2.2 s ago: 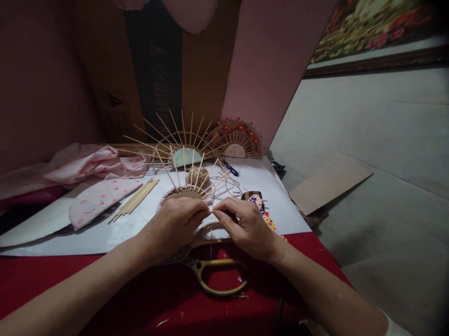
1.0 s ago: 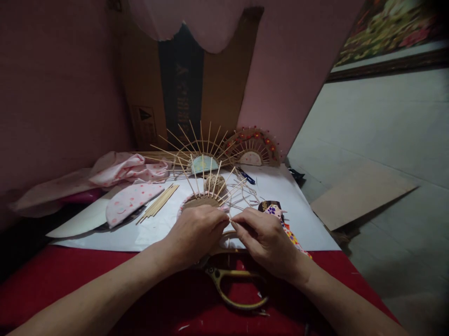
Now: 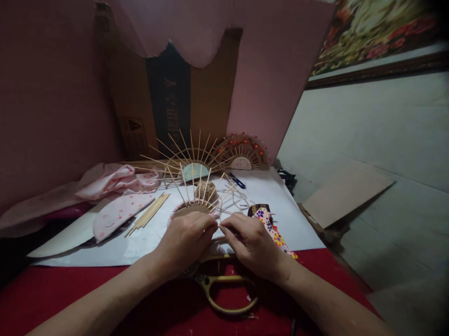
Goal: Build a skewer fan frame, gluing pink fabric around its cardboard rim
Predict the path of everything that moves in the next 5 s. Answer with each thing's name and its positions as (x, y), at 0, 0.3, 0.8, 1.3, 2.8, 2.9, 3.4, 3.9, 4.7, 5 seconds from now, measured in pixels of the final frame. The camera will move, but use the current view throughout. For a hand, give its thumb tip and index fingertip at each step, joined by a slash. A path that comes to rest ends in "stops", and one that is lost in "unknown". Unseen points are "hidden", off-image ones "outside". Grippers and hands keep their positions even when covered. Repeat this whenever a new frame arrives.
gold-handled scissors: (206, 279) (206, 279) (206, 279) (200, 275) (218, 219) (218, 219) (216, 222) (214, 224) stops
short bamboo skewer piece: (218, 224) (220, 223) (218, 222) (190, 192) (193, 193) (192, 193) stops
left hand: (214, 225)/(215, 230) (216, 226)/(218, 228) (213, 223)/(216, 226) (194, 193)/(194, 192) (194, 194)/(198, 201) (194, 195)/(198, 202) (194, 196)/(198, 205) (194, 197)/(198, 206) (191, 196)/(190, 209) (191, 200)/(194, 208)
right hand: (225, 229)/(220, 234) (226, 228)/(220, 232) (227, 227)/(219, 226) (229, 282)/(222, 270) (211, 250)/(216, 225) (209, 250)/(215, 226) (213, 249)/(211, 226) (204, 251)/(213, 229) (201, 248)/(215, 232) (201, 248)/(215, 233)

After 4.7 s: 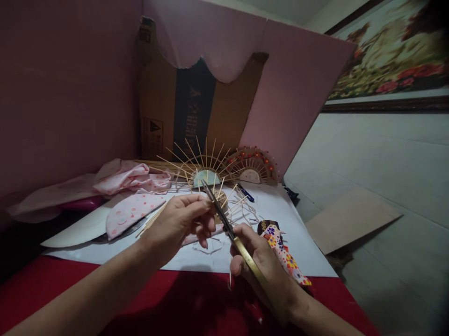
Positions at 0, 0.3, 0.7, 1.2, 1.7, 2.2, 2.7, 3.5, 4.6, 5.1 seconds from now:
short bamboo skewer piece: (212, 203) (212, 203) (213, 205) (214, 205) (214, 203) (213, 202) (213, 206) (215, 203) (213, 204) (198, 190)
left hand: (215, 203)/(214, 217) (213, 208)/(215, 216) (209, 206)/(207, 215) (214, 206)/(212, 222) (214, 210)/(212, 222) (215, 204)/(214, 217) (212, 206)/(212, 218) (216, 204)/(215, 217) (209, 206)/(208, 213) (197, 188)/(197, 198)
right hand: (224, 259)/(232, 244) (223, 260)/(232, 245) (225, 268)/(229, 247) (226, 267)/(231, 247) (223, 265)/(231, 249) (224, 260)/(233, 246) (232, 266)/(233, 247) (224, 263)/(234, 248) (223, 264)/(234, 250) (222, 260)/(230, 242)

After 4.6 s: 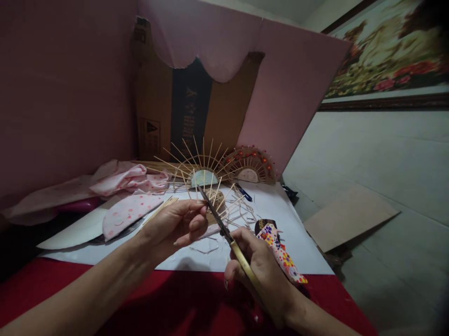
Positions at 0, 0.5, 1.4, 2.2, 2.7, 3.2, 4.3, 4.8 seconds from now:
gold-handled scissors: (232, 242) (230, 238) (198, 283) stops
short bamboo skewer piece: (208, 204) (193, 190) (224, 223) (227, 230) (227, 233) (226, 238) (225, 224) (223, 223)
left hand: (204, 206)/(203, 213) (192, 188)/(192, 199) (223, 226)/(220, 228) (223, 231)/(217, 240) (225, 232)/(218, 244) (220, 235)/(214, 249) (225, 219)/(219, 234) (229, 225)/(220, 235)
right hand: (218, 264)/(230, 249) (217, 260)/(226, 242) (234, 228)/(225, 221) (235, 236)/(224, 231) (235, 239)/(229, 241) (233, 238)/(233, 251) (235, 227)/(230, 225) (251, 214)/(247, 214)

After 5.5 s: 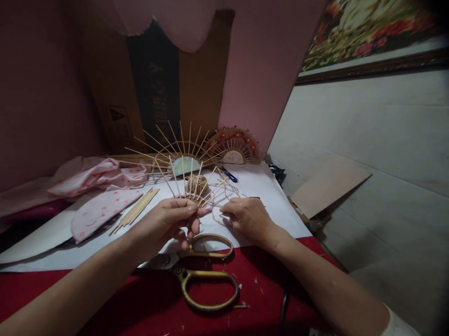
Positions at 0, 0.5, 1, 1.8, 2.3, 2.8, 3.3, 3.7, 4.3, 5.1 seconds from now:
cardboard skewer fan frame with pink fabric rim: (192, 203) (192, 203) (184, 201) (193, 194) stops
short bamboo skewer piece: (201, 207) (208, 225) (212, 211) (223, 197) (226, 193) stops
left hand: (201, 206)/(203, 217) (209, 218)/(200, 236) (189, 212)/(178, 193) (196, 205)/(191, 198) (197, 206)/(191, 196) (200, 205)/(193, 196) (197, 205)/(191, 195) (196, 207)/(190, 195) (199, 203)/(192, 192) (200, 210)/(196, 196)
right hand: (227, 216)/(224, 217) (215, 229)/(213, 235) (219, 213)/(218, 220) (224, 200)/(228, 206) (227, 194)/(231, 203) (227, 195)/(232, 203) (228, 197)/(233, 204) stops

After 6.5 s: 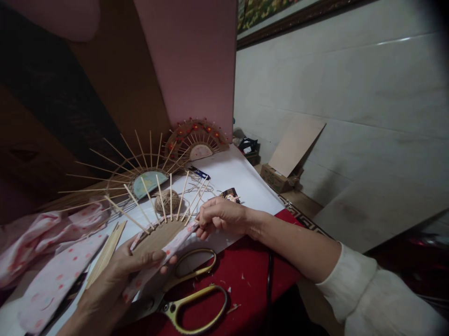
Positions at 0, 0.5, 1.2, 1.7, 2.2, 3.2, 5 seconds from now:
cardboard skewer fan frame with pink fabric rim: (159, 237) (159, 238) (160, 239) (160, 239) (157, 238) (158, 237) (141, 232)
left hand: (172, 251)/(168, 237) (174, 251)/(170, 229) (171, 257)/(173, 232) (171, 256)/(172, 234) (171, 255)/(171, 231) (166, 242)/(165, 233) (159, 239)/(151, 221)

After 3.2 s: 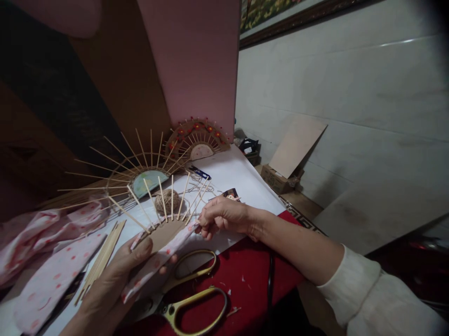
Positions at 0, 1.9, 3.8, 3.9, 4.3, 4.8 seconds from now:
cardboard skewer fan frame with pink fabric rim: (158, 237) (140, 231) (137, 228) stops
left hand: (166, 242)/(165, 233) (159, 239)/(151, 221) (155, 239)/(140, 226) unknown
right hand: (204, 224)/(202, 227) (204, 223)/(204, 226) (203, 216)/(203, 218) (204, 216)/(206, 219) (201, 220)/(197, 220) (198, 219)/(190, 221)

